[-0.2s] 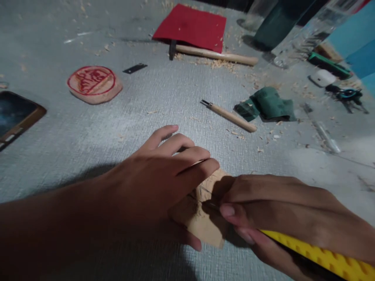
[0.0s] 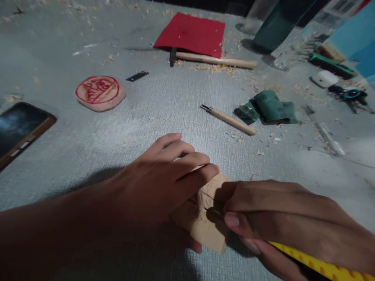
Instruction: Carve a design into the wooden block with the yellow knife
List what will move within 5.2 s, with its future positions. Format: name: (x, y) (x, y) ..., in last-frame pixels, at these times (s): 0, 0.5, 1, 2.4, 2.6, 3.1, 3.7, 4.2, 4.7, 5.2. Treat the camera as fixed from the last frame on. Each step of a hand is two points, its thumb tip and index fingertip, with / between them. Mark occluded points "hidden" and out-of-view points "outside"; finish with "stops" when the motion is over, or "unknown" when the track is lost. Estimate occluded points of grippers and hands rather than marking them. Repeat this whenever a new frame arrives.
yellow utility knife: (305, 262) (326, 256) (299, 253) (325, 261) (356, 237) outside outside outside hidden hidden
square wooden block with drawn design: (204, 211) (205, 211) (203, 210) (205, 211) (203, 185) (218, 221) (209, 217) hidden hidden (207, 258)
left hand: (210, 224)/(214, 172) (210, 230)/(210, 177) (213, 238)/(211, 176) (204, 250)/(212, 177) (208, 224)/(204, 151) (203, 212)/(216, 164) (204, 216)/(210, 177) unknown
right hand: (232, 237)/(233, 239) (241, 235)/(235, 228) (230, 232)/(222, 228) (240, 243)/(229, 231) (251, 193)/(244, 188) (264, 169)/(252, 165) (351, 109)/(327, 118) outside unknown

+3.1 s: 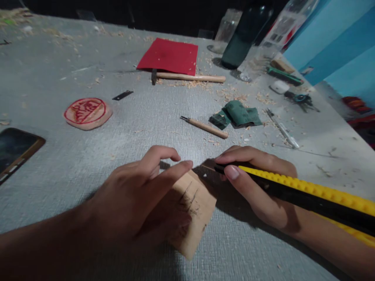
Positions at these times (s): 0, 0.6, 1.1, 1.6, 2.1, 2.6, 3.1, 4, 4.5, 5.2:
yellow utility knife: (287, 190) (321, 147) outside hidden hidden (331, 208) (290, 210) (257, 221) (260, 234) (254, 242)
square wooden block with drawn design: (186, 210) (185, 210) (186, 274) (186, 274) (178, 240) (189, 203) (199, 222) (186, 227) stops
left hand: (181, 208)/(190, 166) (185, 213)/(189, 178) unknown
right hand: (223, 166)/(215, 164) (268, 118)/(259, 125) (353, 63)/(315, 80) unknown

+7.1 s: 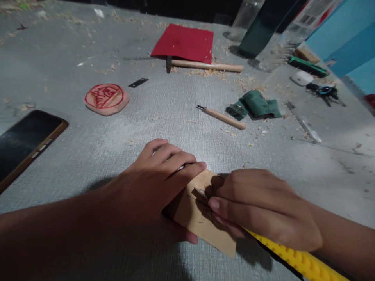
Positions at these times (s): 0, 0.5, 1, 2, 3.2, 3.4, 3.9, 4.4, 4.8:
yellow utility knife: (284, 254) (280, 265) (290, 232) (288, 220) (286, 226) (284, 224) (288, 217) (286, 244) (287, 245)
left hand: (194, 210)/(203, 167) (199, 229)/(204, 168) (189, 210)/(202, 168) (189, 209)/(203, 166) (193, 240)/(203, 167) (198, 232)/(203, 169) (196, 218)/(203, 167) (193, 212)/(202, 171) (193, 210)/(203, 170)
right hand: (220, 210)/(211, 211) (217, 212)/(213, 216) (221, 199)/(217, 198) (218, 202)/(216, 202) (214, 220)/(209, 204) (213, 205)/(210, 203) (220, 197)/(213, 199) (218, 212)/(213, 207) (221, 215)/(214, 208)

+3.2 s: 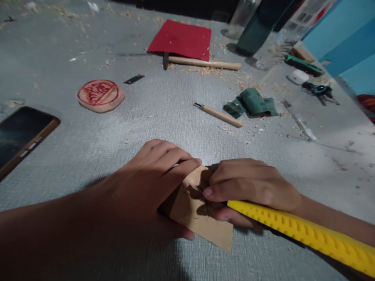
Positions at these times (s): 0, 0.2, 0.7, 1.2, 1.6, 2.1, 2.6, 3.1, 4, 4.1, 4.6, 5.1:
yellow utility knife: (281, 222) (280, 220) (284, 213) (282, 240) (282, 242) (294, 243) (284, 220) (281, 213) (280, 221) (280, 222) (283, 221) (280, 219)
left hand: (190, 238)/(200, 165) (194, 230)/(200, 167) (193, 216)/(200, 165) (189, 210)/(199, 169) (189, 208)/(200, 167) (192, 220)/(199, 168) (193, 223)/(199, 169) (190, 238)/(199, 170) (191, 236)/(200, 169) (190, 235)/(199, 169) (192, 210)/(201, 166) (188, 236)/(198, 169)
right hand: (210, 218)/(205, 201) (210, 203)/(206, 200) (216, 194)/(210, 196) (215, 210)/(209, 205) (217, 212)/(211, 206) (227, 208)/(223, 210) (215, 209)/(212, 201) (209, 208)/(204, 195) (213, 228)/(204, 196) (214, 227)/(205, 197) (210, 219)/(203, 197) (204, 204)/(201, 197)

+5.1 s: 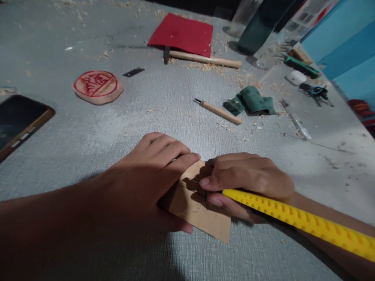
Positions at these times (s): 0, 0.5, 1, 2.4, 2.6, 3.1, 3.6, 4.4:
yellow utility knife: (278, 211) (281, 217) (284, 214) (276, 207) (274, 209) (270, 209) (268, 208) (278, 205)
left hand: (186, 230)/(197, 164) (188, 215)/(198, 162) (185, 206)/(200, 165) (185, 230)/(195, 164) (187, 227)/(196, 165) (184, 205)/(197, 162) (187, 208)/(197, 163) (189, 230)/(197, 163)
right hand: (203, 197)/(201, 190) (210, 187)/(207, 197) (223, 195)/(220, 203) (204, 196)/(202, 188) (205, 198)/(201, 189) (207, 199)/(202, 191) (202, 197)/(201, 189) (212, 181)/(209, 190)

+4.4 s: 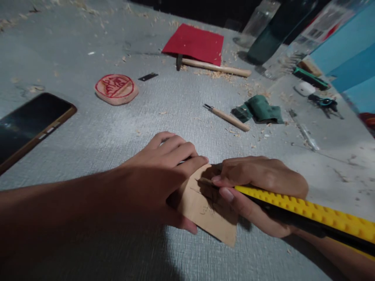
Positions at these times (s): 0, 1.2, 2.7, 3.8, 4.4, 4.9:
yellow utility knife: (287, 208) (300, 213) (286, 210) (290, 239) (282, 270) (279, 264)
left hand: (194, 231)/(205, 166) (191, 233)/(206, 167) (195, 201)/(207, 164) (192, 231)/(207, 165) (192, 234)/(206, 166) (192, 238)/(207, 166)
right hand: (221, 184)/(219, 191) (228, 195)/(224, 192) (219, 186)/(214, 188) (221, 196)/(217, 204) (216, 204)/(218, 221) (221, 211)/(215, 219)

